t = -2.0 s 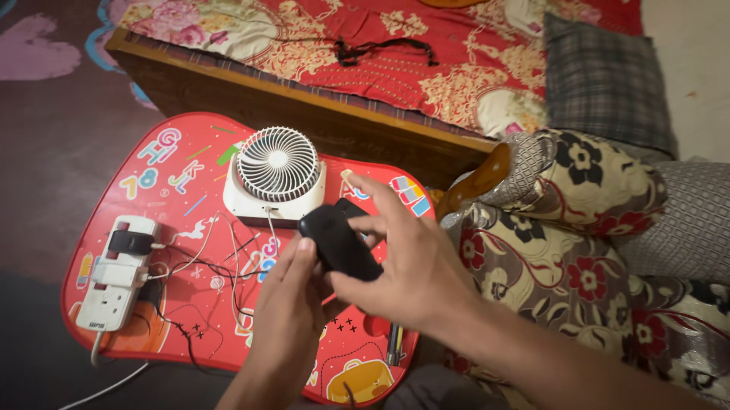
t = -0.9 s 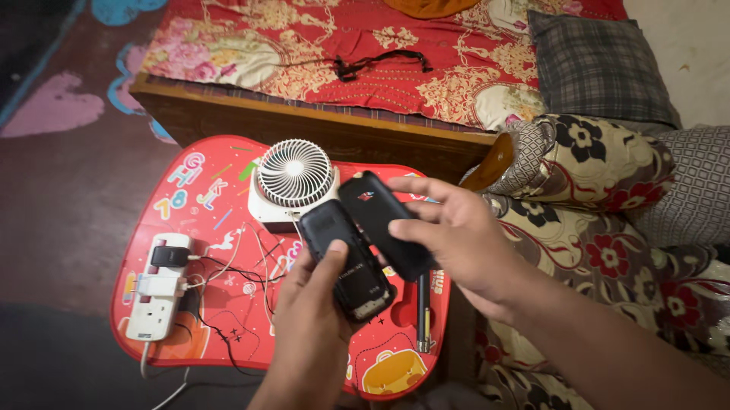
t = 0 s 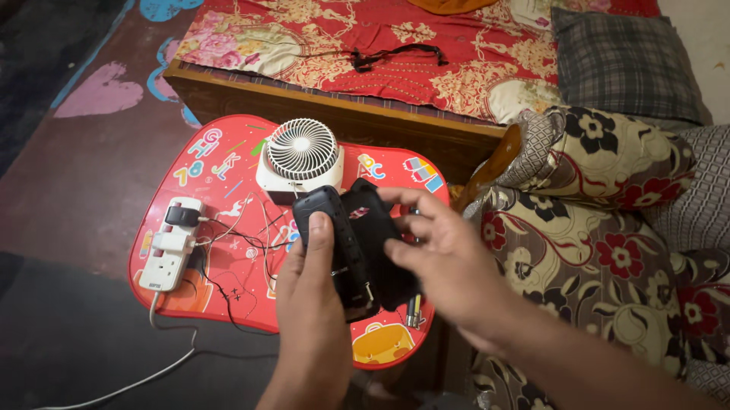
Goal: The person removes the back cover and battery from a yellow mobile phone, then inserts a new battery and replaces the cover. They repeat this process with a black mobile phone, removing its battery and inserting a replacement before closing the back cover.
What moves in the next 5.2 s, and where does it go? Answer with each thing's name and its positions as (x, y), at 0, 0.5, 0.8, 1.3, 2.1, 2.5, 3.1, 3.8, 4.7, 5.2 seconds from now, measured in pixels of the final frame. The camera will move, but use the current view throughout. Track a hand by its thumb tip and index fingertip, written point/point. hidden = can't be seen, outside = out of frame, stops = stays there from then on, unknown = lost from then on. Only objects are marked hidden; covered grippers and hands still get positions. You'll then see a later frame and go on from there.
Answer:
black mobile phone body: (339, 253) (311, 222) (281, 233) (297, 230) (290, 242) (280, 246) (237, 247) (239, 233) (262, 241) (246, 224)
black phone back cover: (382, 243) (270, 197) hidden hidden hidden hidden hidden hidden hidden hidden
black phone battery: (348, 276) (325, 246) (287, 254) (301, 246) (292, 265) (282, 262) (275, 205) (290, 202) (250, 259) (231, 244)
left hand: (313, 224)/(344, 225) (279, 212)/(305, 200) (245, 211)/(293, 208) (255, 195)/(307, 209) (259, 212)/(310, 236) (253, 212)/(307, 243) (204, 208)/(263, 232) (210, 199)/(255, 222) (234, 205)/(288, 241) (230, 207)/(266, 229)
right hand: (386, 241)/(376, 196) (338, 216)/(328, 185) (313, 211)/(289, 208) (324, 212)/(322, 195) (279, 233)/(292, 226) (268, 234)/(278, 233) (292, 202)/(293, 194) (291, 218)/(312, 185) (249, 271)/(240, 227) (228, 255)/(219, 205)

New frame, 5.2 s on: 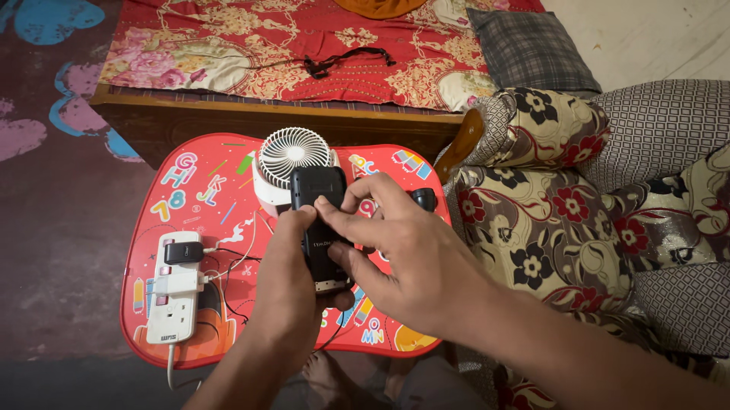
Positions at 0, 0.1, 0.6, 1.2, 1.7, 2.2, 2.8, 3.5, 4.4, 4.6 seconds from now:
black mobile phone body: (323, 229) (323, 232) (334, 232) (340, 234) (327, 238) (355, 225) (422, 200) (418, 207) (425, 204) (425, 201)
black phone back cover: hidden hidden hidden hidden hidden hidden (447, 181) (446, 186) (478, 163) (481, 162)
black phone battery: (326, 248) (326, 251) (333, 250) (340, 257) (332, 260) (365, 250) (430, 222) (433, 225) (438, 221) (440, 218)
left hand: (304, 214)/(342, 230) (305, 215)/(340, 236) (308, 201)/(355, 231) (323, 213)/(350, 225) (307, 221)/(339, 226) (344, 207)/(346, 213) (420, 186)/(420, 185) (416, 196)/(406, 201) (436, 185)/(408, 189) (428, 180)/(413, 186)
right hand: (345, 254)/(319, 206) (346, 258)/(318, 209) (349, 255)/(344, 212) (362, 260)/(338, 222) (369, 261)/(338, 217) (377, 230)/(360, 210) (438, 191)/(422, 181) (455, 179)/(441, 175) (477, 148)/(456, 168) (498, 128)/(460, 168)

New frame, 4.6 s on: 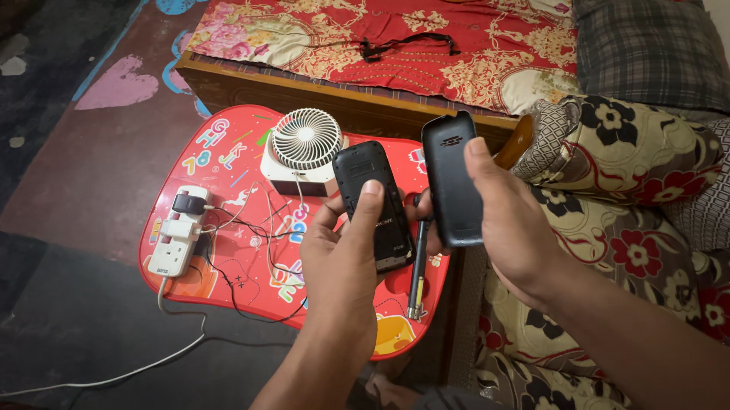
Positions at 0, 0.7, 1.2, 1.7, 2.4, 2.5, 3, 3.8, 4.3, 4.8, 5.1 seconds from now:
black mobile phone body: (374, 207) (381, 198) (416, 200) (422, 209) (382, 208) (379, 206) (372, 198) (316, 219) (305, 231) (293, 242) (277, 251)
black phone back cover: (455, 179) (448, 185) (441, 173) (426, 198) (383, 202) (380, 202) (374, 194) (318, 216) (306, 228) (294, 239) (278, 248)
black phone battery: (386, 229) (392, 219) (422, 228) hidden hidden hidden hidden hidden hidden hidden hidden
left hand: (373, 186)/(373, 189) (374, 186)/(372, 185) (385, 175)/(411, 194) (429, 206)/(407, 200) (361, 180)/(359, 177) (340, 188)/(345, 184) (318, 182)/(321, 168) (263, 175)/(281, 181) (279, 231)/(292, 198) (263, 279)/(275, 214) (253, 291)/(255, 230)
right hand: (480, 141)/(434, 180) (439, 187)/(425, 173) (423, 201)/(442, 149) (418, 225)/(446, 178) (382, 245)/(403, 174) (385, 241)/(403, 168) (384, 232)/(419, 143) (351, 213)/(357, 197) (304, 263)/(337, 207) (298, 275)/(321, 204) (279, 280)/(298, 209)

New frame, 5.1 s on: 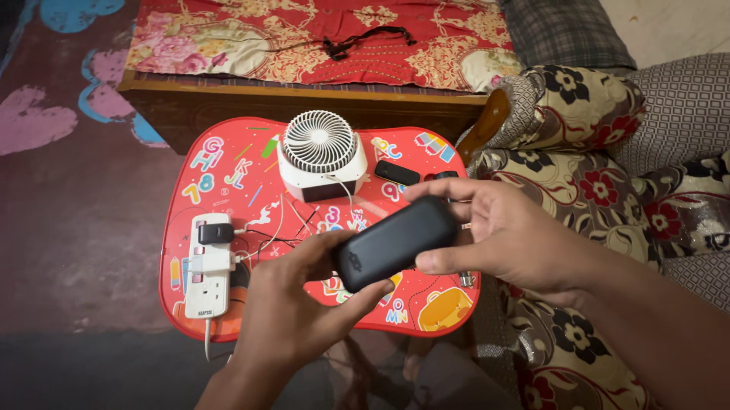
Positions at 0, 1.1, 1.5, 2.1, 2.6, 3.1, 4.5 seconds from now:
black mobile phone body: (396, 245) (397, 190) (400, 199) (395, 190) (414, 193) (403, 193) (376, 169)
black phone back cover: (396, 241) (394, 187) (397, 195) (393, 187) (348, 155) (324, 206) hidden
black phone battery: hidden hidden hidden hidden (439, 187) (431, 184) (398, 181)
left hand: (384, 291)/(351, 235) (406, 221)/(386, 211) (413, 230)/(379, 215) (401, 227)/(367, 166) (340, 164)/(344, 152) (333, 191)/(371, 201) (350, 161)/(411, 168)
right hand: (425, 267)/(400, 200) (420, 186)/(403, 137) (429, 194)/(409, 160) (424, 218)/(423, 145) (449, 191)/(452, 151) (443, 179)/(433, 147) (421, 164)/(406, 147)

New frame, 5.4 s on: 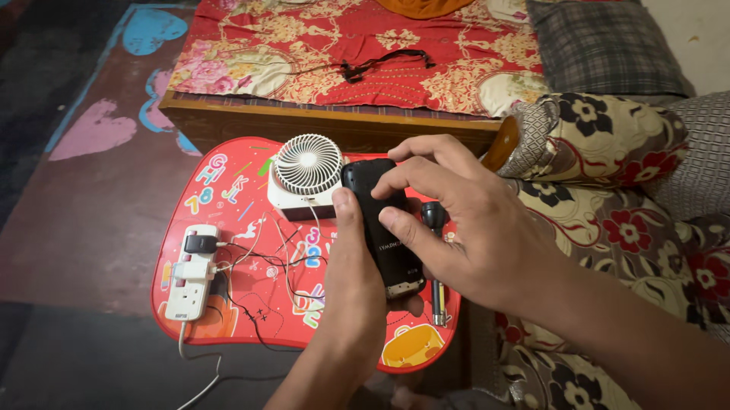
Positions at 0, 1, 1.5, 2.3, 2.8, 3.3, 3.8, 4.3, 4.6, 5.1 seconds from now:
black mobile phone body: (383, 229) (391, 229) (393, 246) (396, 245) (393, 248) (392, 230) (364, 240) (334, 249) (325, 251) (289, 235)
black phone battery: (392, 249) (400, 250) (405, 265) (411, 265) (464, 143) (461, 165) (436, 188) (381, 213) (336, 247) (284, 261)
left hand: (336, 194)/(411, 212) (348, 197)/(407, 222) (348, 209)/(415, 243) (355, 209)/(417, 228) (350, 215)/(416, 223) (357, 228)/(410, 213) (340, 245)/(370, 212) (358, 267)/(355, 234) (318, 269)/(335, 234) (259, 233)/(308, 226)
right hand: (391, 223)/(387, 193) (415, 217)/(415, 209) (412, 219)/(417, 223) (424, 248)/(418, 224) (493, 137)/(472, 155) (480, 181)/(465, 155) (450, 199)/(436, 158) (394, 230)/(390, 181) (347, 257)/(333, 212) (292, 265)/(270, 229)

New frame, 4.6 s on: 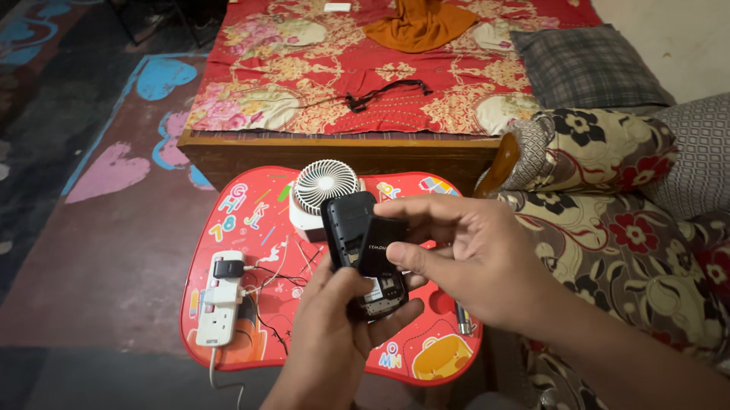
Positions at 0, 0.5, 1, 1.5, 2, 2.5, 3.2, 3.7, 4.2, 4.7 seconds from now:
black mobile phone body: (365, 255) (331, 240) (306, 263) (296, 252) (330, 255) (351, 247) (339, 279) (381, 257) (356, 250) (336, 266)
black phone back cover: hidden hidden hidden (263, 221) (290, 237) (287, 245) (282, 254) (299, 260) (335, 312) (311, 306)
black phone battery: (382, 246) (332, 263) (304, 286) (293, 277) (328, 278) (343, 272) (341, 301) (384, 271) hidden hidden
left hand: (361, 271)/(371, 239) (305, 237)/(347, 232) (284, 241)/(325, 251) (273, 240)/(307, 236) (307, 240)/(336, 248) (333, 251)/(321, 265) (319, 265)/(314, 265) (268, 246)/(322, 251) (318, 260)/(332, 273) (290, 253)/(308, 258)
right hand: (394, 254)/(376, 213) (344, 263)/(321, 230) (317, 283)/(294, 252) (305, 285)/(281, 243) (344, 251)/(351, 251) (357, 243)/(350, 237) (338, 265)/(341, 246) (388, 233)/(370, 229) (347, 259)/(351, 227) (318, 293)/(326, 238)

